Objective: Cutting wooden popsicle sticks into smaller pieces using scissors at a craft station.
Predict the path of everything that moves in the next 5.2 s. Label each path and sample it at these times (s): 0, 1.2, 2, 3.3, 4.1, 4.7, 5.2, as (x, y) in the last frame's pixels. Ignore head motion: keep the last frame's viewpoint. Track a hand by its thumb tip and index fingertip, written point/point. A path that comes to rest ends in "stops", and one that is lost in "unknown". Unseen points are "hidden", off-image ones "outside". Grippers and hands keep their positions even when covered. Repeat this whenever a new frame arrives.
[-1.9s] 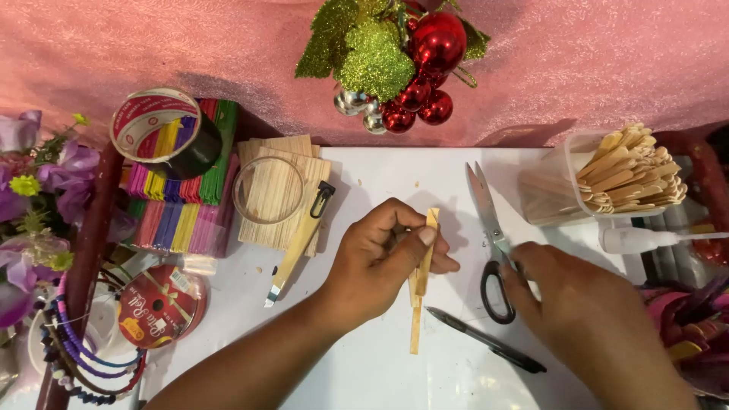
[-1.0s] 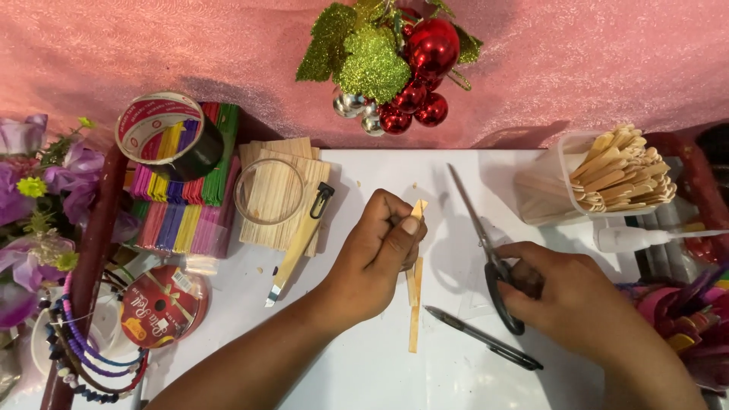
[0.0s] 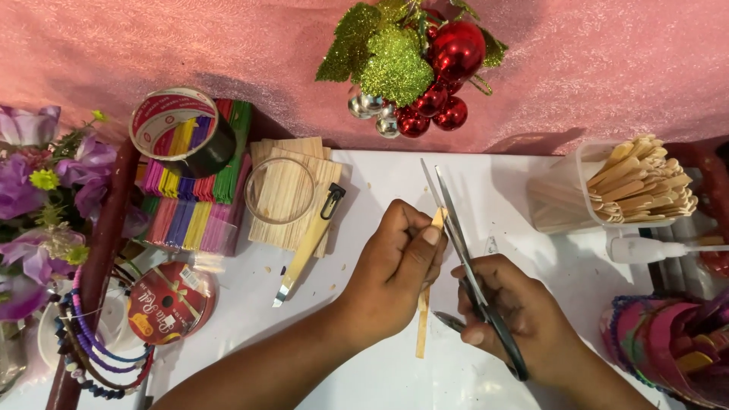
black-handled scissors: (467, 264) (462, 263) (464, 265) (474, 264) (502, 243) (499, 247) (493, 248)
wooden popsicle stick piece: (435, 230) (436, 229) (435, 233) (440, 244) (407, 224) (434, 244) (464, 268)
left hand: (433, 231)/(425, 245) (431, 228)/(427, 244) (436, 232)/(432, 217) (442, 241)/(436, 218) (389, 232)/(412, 205) (393, 256)/(408, 257) (432, 244)/(442, 245)
right hand: (464, 333)/(455, 280) (450, 321)/(454, 273) (461, 324)/(450, 278) (464, 322)/(464, 275) (501, 282)/(515, 248) (496, 286)/(514, 249) (509, 302)/(510, 242)

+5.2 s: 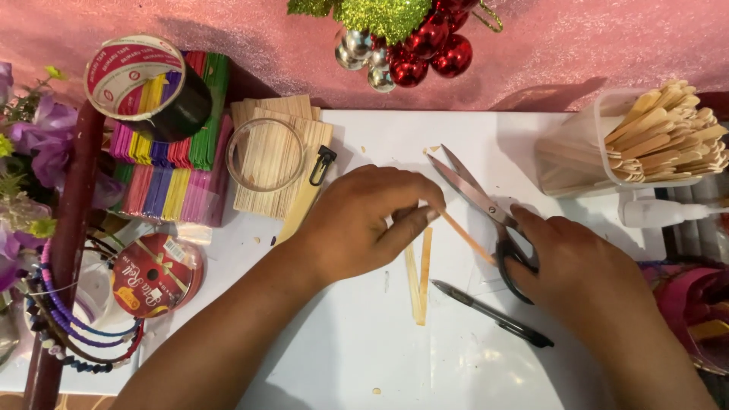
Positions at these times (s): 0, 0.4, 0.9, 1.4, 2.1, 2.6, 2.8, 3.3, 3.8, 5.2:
wooden popsicle stick piece: (465, 235) (417, 180) (412, 176) (422, 193) (457, 222) (458, 223) (458, 223) (456, 217) (456, 215) (442, 204)
wooden popsicle stick piece: (425, 273) (425, 273) (424, 284) (463, 237) (485, 210) (489, 207) (476, 211) (468, 207) (470, 213) (455, 201)
left hand: (430, 209)/(441, 211) (418, 180)/(419, 176) (413, 182)/(419, 132) (422, 185)/(425, 137) (451, 207)/(454, 181) (446, 201)/(440, 193) (448, 205)/(440, 197) (450, 207)/(441, 170) (446, 205)/(443, 177) (421, 182)/(417, 169)
right hand: (512, 270)/(516, 207) (457, 267)/(447, 241) (452, 255)/(442, 251) (487, 255)/(483, 247) (487, 247)/(486, 242) (487, 247)/(488, 238) (478, 250)/(478, 244) (466, 258)/(467, 240) (469, 258)/(467, 245) (473, 267)/(461, 253)

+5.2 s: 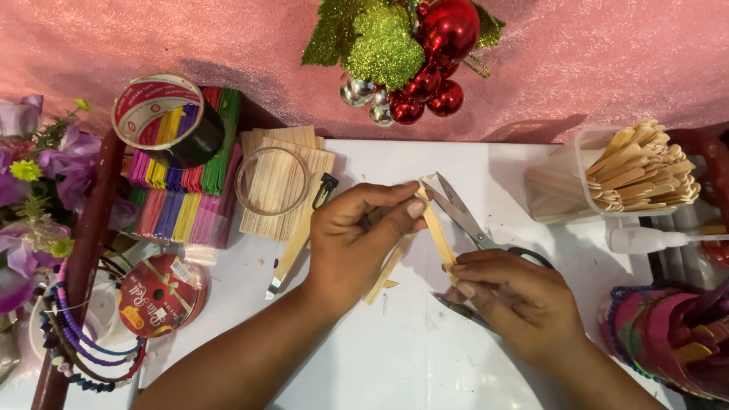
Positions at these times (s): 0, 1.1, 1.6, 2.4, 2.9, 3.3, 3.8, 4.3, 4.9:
wooden popsicle stick piece: (435, 231) (448, 240) (445, 231) (445, 248) (443, 262) (453, 234) (445, 236) (436, 245) (434, 218)
wooden popsicle stick piece: (437, 235) (450, 242) (448, 233) (445, 248) (443, 262) (453, 234) (445, 236) (436, 245) (436, 215)
left hand: (416, 211)/(412, 199) (439, 244)/(430, 227) (433, 230)/(421, 193) (431, 241)/(424, 221) (429, 260)/(441, 243) (441, 231)/(467, 219) (435, 227)/(445, 249) (436, 231)/(449, 247) (428, 226)/(434, 241)
right hand: (465, 291)/(454, 277) (471, 278)/(465, 271) (473, 283)/(465, 257) (472, 289)/(464, 272) (470, 298)/(463, 285) (484, 278)/(479, 258) (475, 282)/(468, 262) (516, 265)/(520, 237) (492, 296)/(500, 247)

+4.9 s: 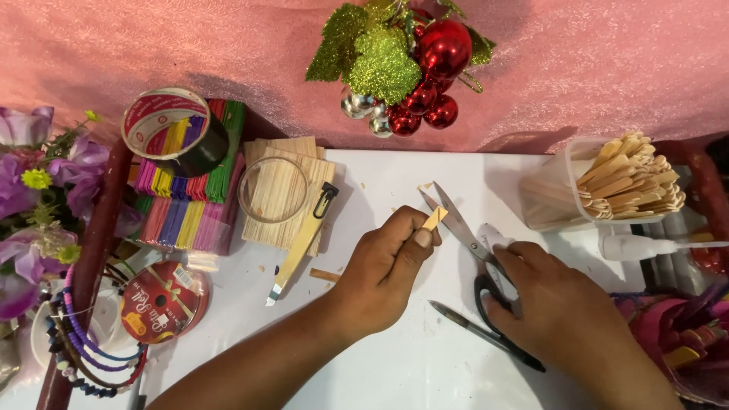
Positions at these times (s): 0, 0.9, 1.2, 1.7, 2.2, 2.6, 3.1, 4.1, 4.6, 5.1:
black-handled scissors: (478, 249) (507, 235) (464, 272) (456, 264) (448, 264) (447, 264) (445, 265) (453, 264) stops
left hand: (425, 232)/(431, 248) (419, 229)/(436, 241) (421, 235)/(423, 213) (428, 237)/(429, 218) stops
right hand: (489, 302)/(496, 254) (495, 304)/(490, 244) (456, 328)/(450, 269) (450, 319)/(442, 272) (446, 319)/(440, 272) (444, 318)/(440, 273) (441, 315)/(438, 274) (452, 319)/(445, 277) (446, 318)/(446, 283) (444, 315)/(443, 284)

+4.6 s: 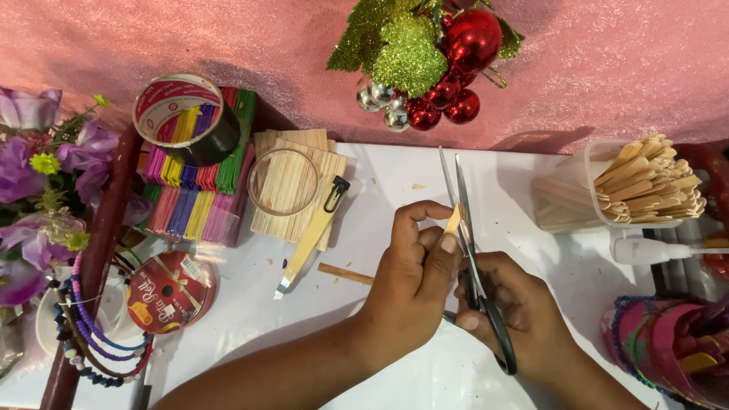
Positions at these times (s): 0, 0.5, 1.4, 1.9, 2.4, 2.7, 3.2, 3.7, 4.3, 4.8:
black-handled scissors: (473, 264) (471, 264) (470, 261) (492, 255) (502, 259) (484, 250) (483, 239) stops
wooden popsicle stick piece: (452, 224) (451, 224) (450, 223) (447, 224) (465, 235) (429, 197) (426, 241) (420, 289) (407, 289) (406, 279)
wooden popsicle stick piece: (453, 222) (452, 222) (450, 221) (450, 222) (475, 236) (442, 197) (410, 301) (476, 247) (454, 254) (446, 253)
left hand: (450, 239)/(449, 221) (449, 241)/(447, 219) (449, 239)/(448, 220) (443, 240)/(446, 226) (459, 242)/(464, 246) (427, 206)/(435, 195) (421, 241)/(426, 244) (422, 274)/(439, 230) (407, 269)/(409, 261) (406, 272)/(417, 254)
right hand: (459, 318)/(459, 282) (457, 315)/(456, 284) (453, 309)/(459, 279) (474, 290)/(492, 255) (490, 292)/(525, 279) (494, 281)/(486, 255) (440, 283)/(432, 285) (482, 277)/(485, 265) (463, 274)/(456, 258) (458, 276)/(455, 263)

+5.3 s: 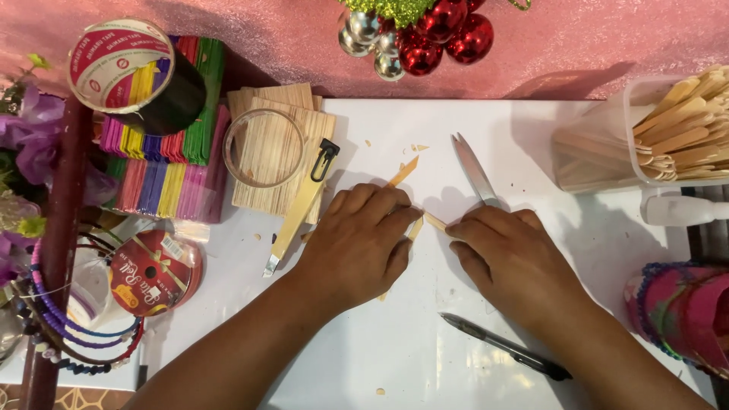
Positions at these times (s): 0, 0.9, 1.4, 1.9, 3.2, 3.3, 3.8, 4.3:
black-handled scissors: (489, 199) (489, 199) (489, 199) (489, 199) (496, 228) (486, 237) (476, 232) (478, 208)
wooden popsicle stick piece: (408, 245) (406, 248) (407, 249) (406, 248) (388, 297) (388, 297) (388, 297) (405, 226)
wooden popsicle stick piece: (439, 224) (430, 229) (430, 231) (431, 230) (439, 283) stops
left hand: (405, 243)/(411, 218) (403, 241)/(417, 212) (404, 240)/(422, 213) (407, 240)/(414, 220) (443, 243)/(441, 196) (433, 235)/(432, 194) (405, 237)/(392, 225) (402, 271)/(412, 237)
right hand: (456, 243)/(452, 238) (447, 256)/(434, 244) (445, 260)/(433, 244) (447, 259)/(434, 246) (488, 232)/(491, 213) (484, 241)/(482, 227) (502, 241)/(489, 214) (489, 220)/(493, 210)

